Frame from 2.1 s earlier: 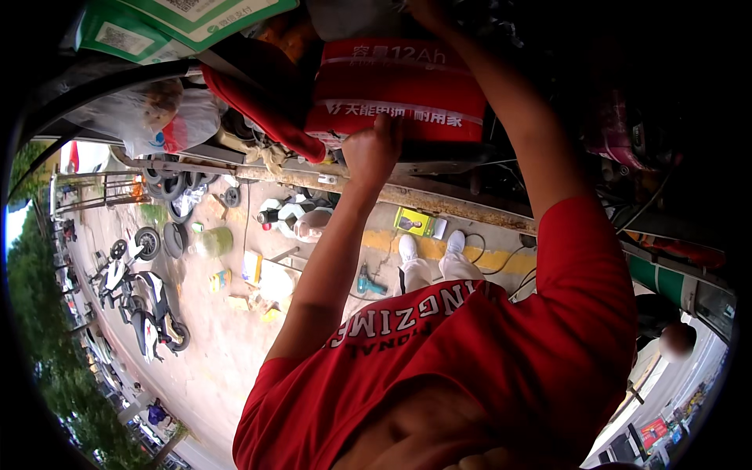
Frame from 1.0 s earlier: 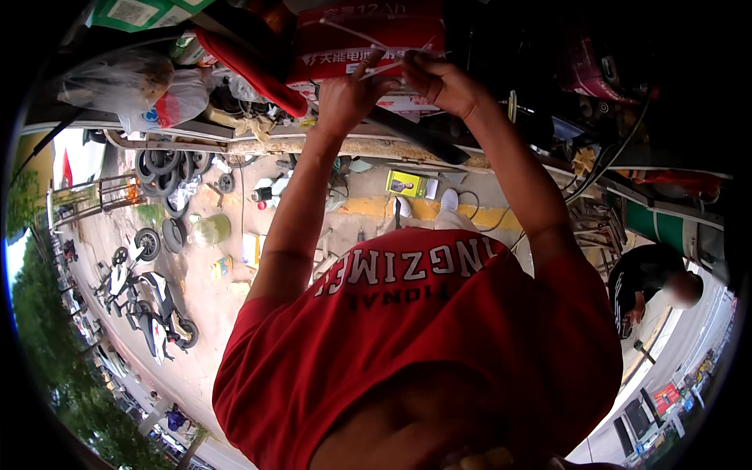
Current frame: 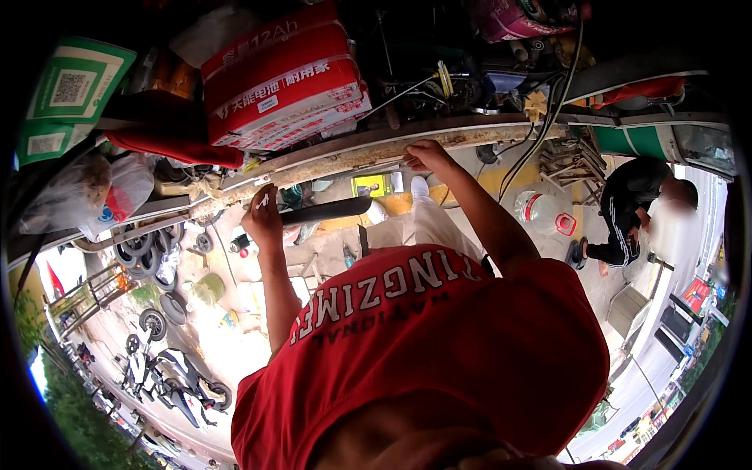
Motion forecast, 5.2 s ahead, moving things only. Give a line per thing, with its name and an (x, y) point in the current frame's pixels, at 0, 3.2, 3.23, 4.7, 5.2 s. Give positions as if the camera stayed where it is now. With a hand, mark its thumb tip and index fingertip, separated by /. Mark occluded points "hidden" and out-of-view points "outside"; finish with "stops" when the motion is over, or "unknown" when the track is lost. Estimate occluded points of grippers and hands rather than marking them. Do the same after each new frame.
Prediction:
black slotted plastic tray: (320, 211) (311, 204) (308, 208) (470, 324) (455, 350)
bunch of white zip ties: (264, 201) hidden hidden (487, 360) (486, 373)
left hand: (270, 189)/(268, 186) (251, 202)/(255, 209) (249, 207)/(254, 213) (485, 352)/(489, 345) (480, 366)/(482, 359)
right hand: (408, 148)/(404, 151) (472, 118)/(471, 108) (463, 139)/(461, 129) (277, 318)/(277, 313) unknown

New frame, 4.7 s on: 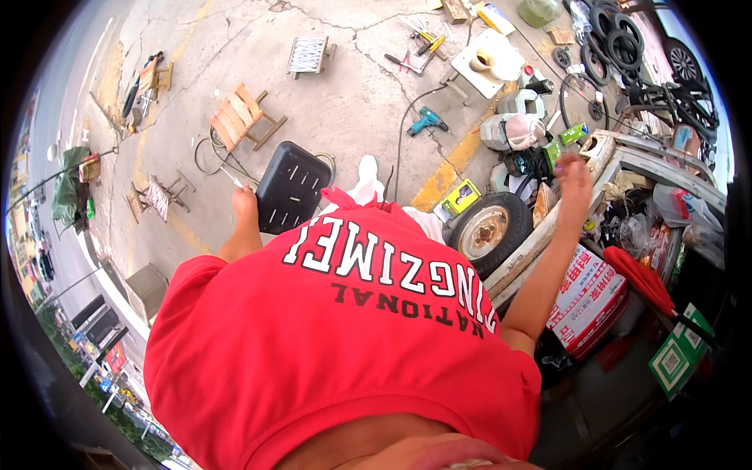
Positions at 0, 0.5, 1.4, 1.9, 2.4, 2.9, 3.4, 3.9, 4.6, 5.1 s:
black slotted plastic tray: (291, 188) (273, 150) (275, 75) (293, 67) (296, 57) (292, 68) (229, 41) outside outside hidden
bunch of white zip ties: (233, 179) (217, 167) (303, 59) (325, 65) (330, 61) (316, 64) hidden hidden hidden hidden
red-handled cutting pliers: (405, 59) (405, 59) (405, 59) (405, 59) (405, 63) (372, 56) outside outside outside outside
black-handled ratchet wrench: (404, 65) (404, 65) (404, 65) (399, 63) (406, 39) (406, 39) (406, 39) hidden hidden hidden
left hand: (246, 183)/(249, 191) (232, 167)/(238, 173) (294, 59)/(302, 53) (315, 64)/(325, 58) (320, 60)/(330, 53) (312, 66)/(319, 62) (235, 48)/(243, 45) outside outside unknown

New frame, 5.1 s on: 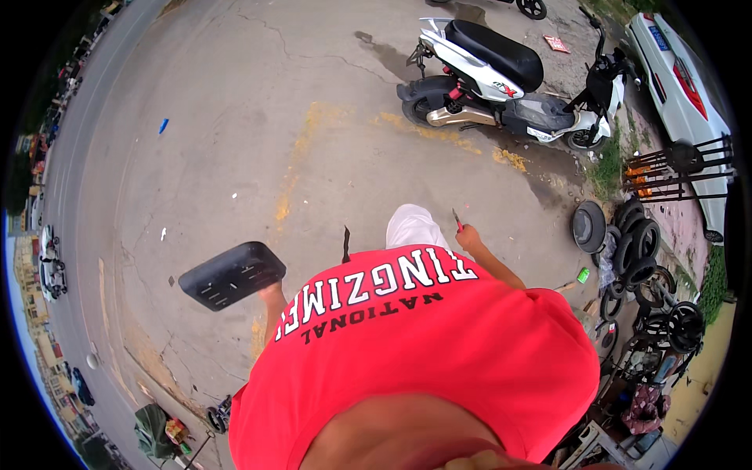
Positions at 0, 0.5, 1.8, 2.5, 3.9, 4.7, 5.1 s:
black slotted plastic tray: (233, 276) (269, 56) outside (535, 23) outside outside outside
red-handled cutting pliers: (458, 222) (349, 46) outside (544, 17) outside outside outside
left hand: (257, 256)/(254, 245) (253, 67)/(261, 66) (307, 6)/(312, 10) outside outside outside outside
right hand: (460, 234)/(460, 233) (347, 58)/(344, 61) outside (536, 22)/(539, 24) outside outside outside

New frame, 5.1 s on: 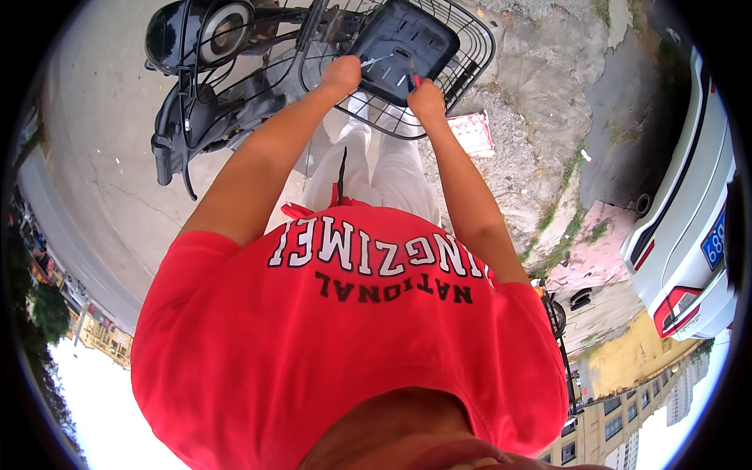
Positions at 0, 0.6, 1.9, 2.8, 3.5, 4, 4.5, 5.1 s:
bunch of white zip ties: (368, 63) (365, 76) (369, 77) (375, 78) (376, 76) (378, 72) stops
red-handled cutting pliers: (415, 76) (420, 77) (416, 77) (422, 68) (424, 65) (441, 38) (439, 43) (434, 53)
left hand: (357, 73)/(351, 71) (353, 88)/(353, 73) (362, 84)/(362, 73) (365, 84)/(367, 75) (368, 82)/(370, 72) stops
right hand: (414, 93)/(424, 89) (418, 92)/(425, 89) (415, 90)/(423, 89) (418, 86)/(420, 86) (419, 80)/(422, 81) (450, 48)/(450, 48) (450, 49)/(448, 45) (447, 63)/(446, 59)

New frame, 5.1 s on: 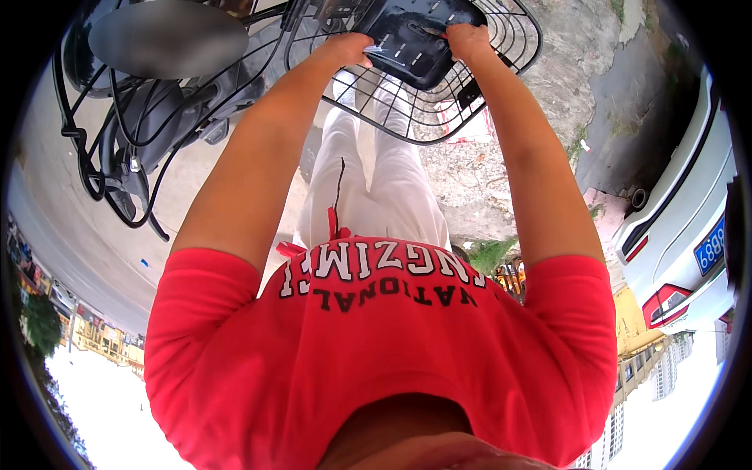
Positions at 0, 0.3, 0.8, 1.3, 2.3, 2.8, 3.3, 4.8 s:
bunch of white zip ties: (376, 49) (374, 48) (380, 40) (376, 29) (372, 32) (370, 34) (371, 61) (383, 40)
red-handled cutting pliers: (441, 34) (435, 34) (437, 34) (436, 37) (452, 71) (451, 71) (448, 70) (456, 72)
left hand: (367, 64)/(368, 50) (365, 65)/(369, 45) (370, 51)/(365, 39) (355, 39)/(357, 37) (356, 38)/(356, 39) (353, 42)/(354, 43) (363, 68)/(353, 61) (375, 53)/(366, 42)
right hand: (456, 46)/(454, 41) (451, 40)/(449, 39) (458, 55)/(451, 39) (458, 60)/(452, 44) (422, 70)/(428, 67) stops

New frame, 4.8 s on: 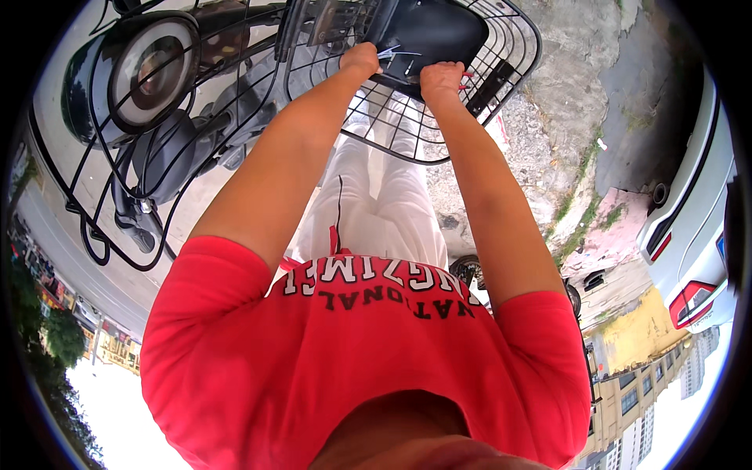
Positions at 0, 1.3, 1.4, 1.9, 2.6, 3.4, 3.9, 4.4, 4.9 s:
bunch of white zip ties: (387, 54) (385, 55) (385, 55) (372, 49) (365, 49) (375, 48) (375, 48) (369, 47) (361, 37)
red-handled cutting pliers: (463, 80) (442, 100) (461, 89) (460, 70) (412, 55) (414, 56) (413, 55) (411, 52) (405, 55)
left hand: (380, 69)/(370, 58) (376, 71)/(366, 61) (376, 70)/(366, 61) (364, 65)/(354, 63) (354, 63)/(351, 62) (360, 62)/(361, 63) (358, 60)/(359, 61) (364, 57)/(355, 60) (365, 46)/(361, 52)
right hand: (433, 79)/(435, 77) (429, 102)/(435, 106) (446, 92)/(445, 94) (447, 79)/(452, 82) (403, 84)/(427, 69) (413, 68)/(429, 68) (411, 71)/(428, 63) (413, 68)/(427, 62) (410, 76)/(423, 60)

